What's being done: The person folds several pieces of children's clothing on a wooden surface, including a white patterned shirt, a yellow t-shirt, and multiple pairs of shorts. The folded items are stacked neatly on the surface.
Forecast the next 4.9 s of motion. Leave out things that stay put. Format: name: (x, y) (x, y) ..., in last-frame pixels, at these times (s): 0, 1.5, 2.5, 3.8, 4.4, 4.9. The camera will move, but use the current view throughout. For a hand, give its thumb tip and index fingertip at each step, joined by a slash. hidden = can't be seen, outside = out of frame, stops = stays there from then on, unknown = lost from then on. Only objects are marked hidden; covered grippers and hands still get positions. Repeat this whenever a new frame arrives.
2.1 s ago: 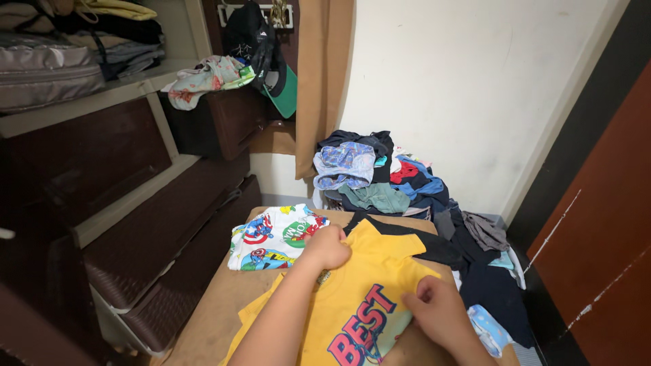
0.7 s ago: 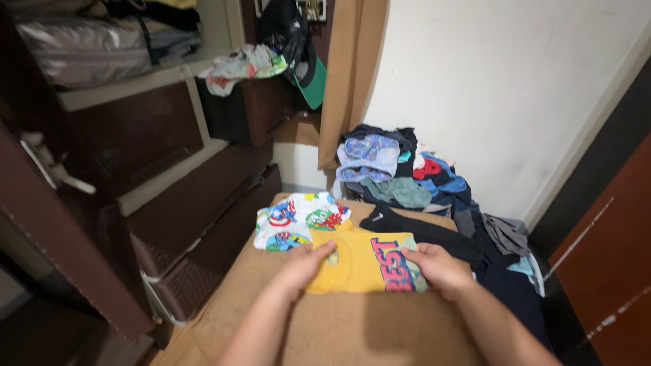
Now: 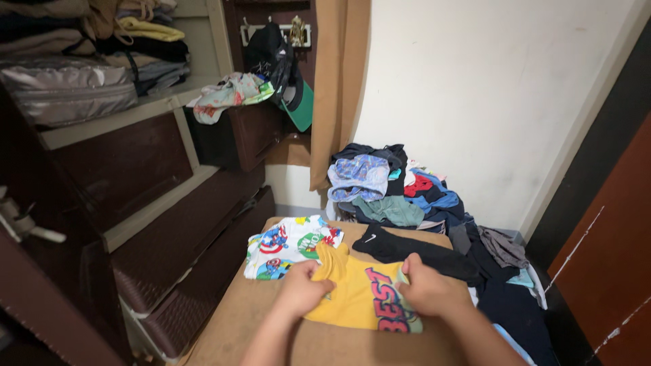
yellow BEST t-shirt: (361, 293) (401, 242) (415, 275) stops
blue web-patterned briefs: (358, 177) (358, 177) (413, 226) (396, 266) (364, 232) (370, 234)
left hand: (332, 280)/(327, 276) (336, 245)/(313, 221) (388, 270)/(379, 258) (332, 250)/(362, 246) (270, 227)/(299, 225) (317, 285)/(293, 222)
right hand: (400, 275)/(409, 266) (388, 284)/(372, 256) (403, 169)/(393, 157) (419, 218)/(417, 212) (477, 169)/(461, 173) (446, 244)/(440, 227)

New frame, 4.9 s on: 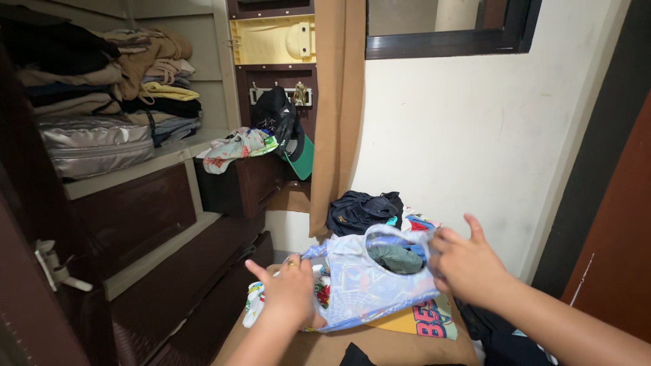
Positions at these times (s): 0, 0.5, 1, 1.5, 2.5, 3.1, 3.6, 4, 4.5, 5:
blue web-patterned briefs: (371, 277) (375, 251) (376, 246) (383, 265) (392, 304) (378, 282) (382, 238) (391, 285) (378, 269) (284, 340)
left hand: (321, 330)/(297, 267) (324, 276)/(304, 255) (295, 254)/(284, 243) (283, 249)/(289, 237) (373, 292)/(367, 281) (374, 260)/(378, 247) (356, 245)/(364, 233) (374, 300)/(372, 284) (373, 277)/(362, 241) (278, 334)/(262, 307)
right hand: (444, 285)/(436, 268) (446, 258)/(448, 245) (463, 221)/(465, 214) (481, 237)/(470, 223) (430, 317)/(426, 309) (398, 266)/(398, 262) (400, 251)/(400, 242) (402, 311)/(407, 302) (377, 271)/(374, 257) (410, 276)/(414, 260)

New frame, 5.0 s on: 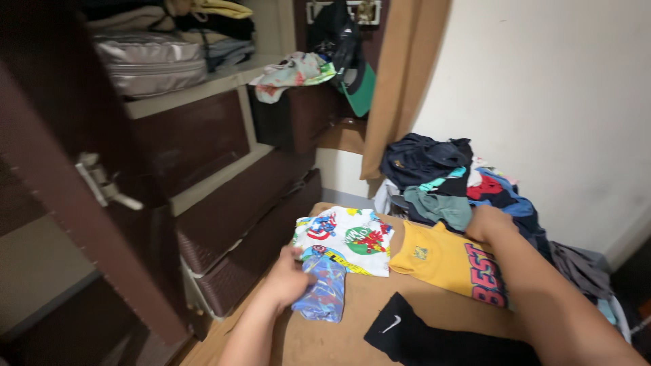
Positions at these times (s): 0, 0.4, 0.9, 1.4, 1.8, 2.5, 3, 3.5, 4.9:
blue web-patterned briefs: (321, 289) (321, 313) stops
sage green briefs: (439, 207) (463, 189) (510, 267) (462, 276) (437, 291) (447, 326) (447, 299) (436, 322) (411, 283)
left hand: (316, 276)/(302, 248) (384, 222)/(383, 192) (417, 207)/(422, 203) (380, 228)/(385, 227) (380, 245)/(383, 231) (452, 295)/(435, 285) (446, 265)/(447, 251) (396, 317)/(417, 304) (394, 274)/(376, 253)
right hand: (467, 238)/(474, 222) (463, 166)/(452, 166) (553, 194)/(553, 200) (524, 243)/(542, 237) (481, 258)/(480, 244) (498, 347)/(500, 341) (480, 290)/(481, 275) (479, 340)/(448, 319) (408, 278)/(425, 270)

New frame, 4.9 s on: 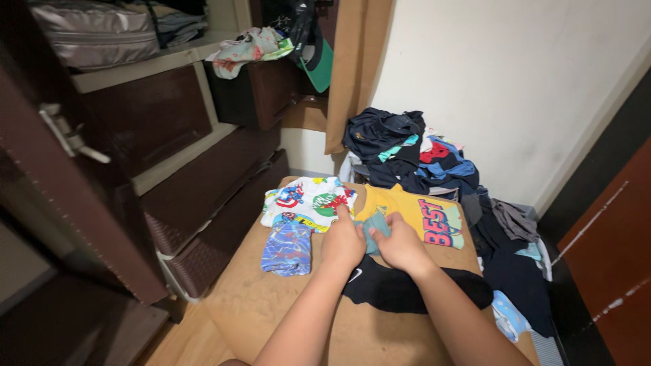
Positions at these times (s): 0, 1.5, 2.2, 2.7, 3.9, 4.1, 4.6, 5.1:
black Nike sock: (412, 289) (412, 289) (439, 282) (479, 271) (470, 289) (450, 292) stops
sage green briefs: (374, 230) (281, 238) (268, 253) stops
royal blue shorts: hidden hidden (492, 292) (492, 292) (496, 274) (565, 205) (578, 162) hidden
left hand: (360, 227)/(343, 211) (309, 254)/(285, 220) (391, 274)/(382, 264) (417, 245)/(405, 240) (433, 284)/(436, 272) (470, 220)/(468, 199) (434, 67)/(440, 61) (485, 30)/(491, 26)
right hand: (372, 231)/(387, 224) (351, 256)/(356, 245) (409, 274)/(413, 269) (487, 279)/(483, 272) (497, 245)/(492, 237) (536, 147)/(526, 145) outside (521, 23)/(481, 21)

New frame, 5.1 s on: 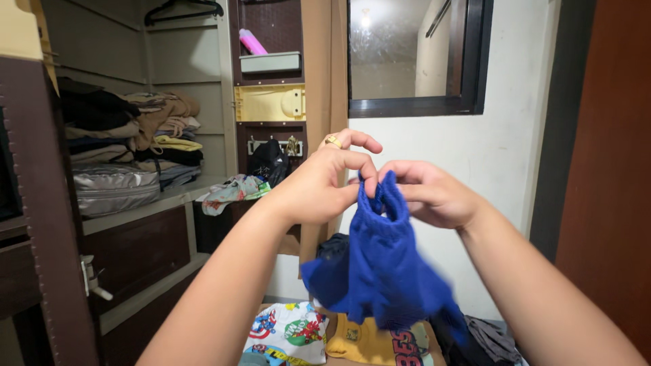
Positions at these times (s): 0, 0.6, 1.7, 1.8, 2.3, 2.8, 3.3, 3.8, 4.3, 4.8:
royal blue shorts: (381, 264) (345, 291) (332, 339) (333, 328) (323, 277) (320, 297) (317, 359) outside outside outside
left hand: (368, 195)/(369, 194) (332, 221)/(330, 201) (316, 345)/(303, 339) (303, 322)/(295, 333) (290, 243)/(296, 246) (282, 327)/(269, 345) outside outside (294, 351)/(279, 339) (270, 328)/(269, 310)
right hand: (393, 187)/(376, 185) (373, 209)/(366, 196) (359, 349)/(356, 328) (365, 319)/(361, 304) (363, 240)/(352, 231) (373, 328)/(365, 311) outside outside (354, 345)/(364, 340) (337, 338)/(343, 322)

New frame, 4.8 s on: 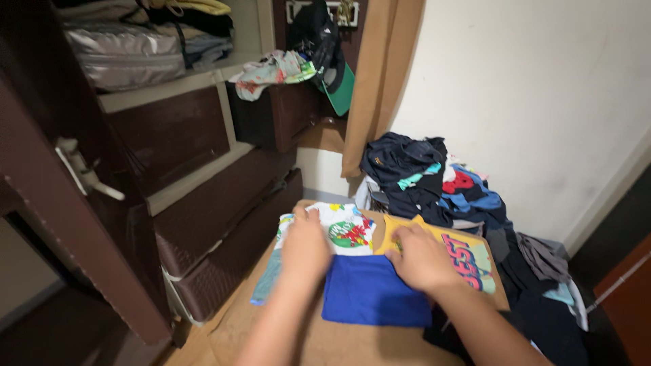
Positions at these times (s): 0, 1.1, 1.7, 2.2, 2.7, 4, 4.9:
white superhero-print garment: (334, 228) (404, 225) (392, 280) (394, 282) (388, 245) (374, 255) (336, 218)
royal blue shorts: (376, 291) (376, 291) (376, 291) (376, 291) (376, 291) (371, 295) (329, 236)
left hand: (316, 235)/(315, 216) (355, 260)/(364, 241) (362, 312)/(362, 281) (356, 323)/(355, 310) (345, 220)/(340, 220) (334, 227)/(317, 211) (353, 203)/(342, 193)
right hand: (388, 253)/(396, 237) (464, 259)/(451, 237) (430, 320)/(424, 291) (450, 333)/(449, 320) (420, 230)/(419, 235) (404, 242)/(409, 249) (345, 219)/(354, 201)

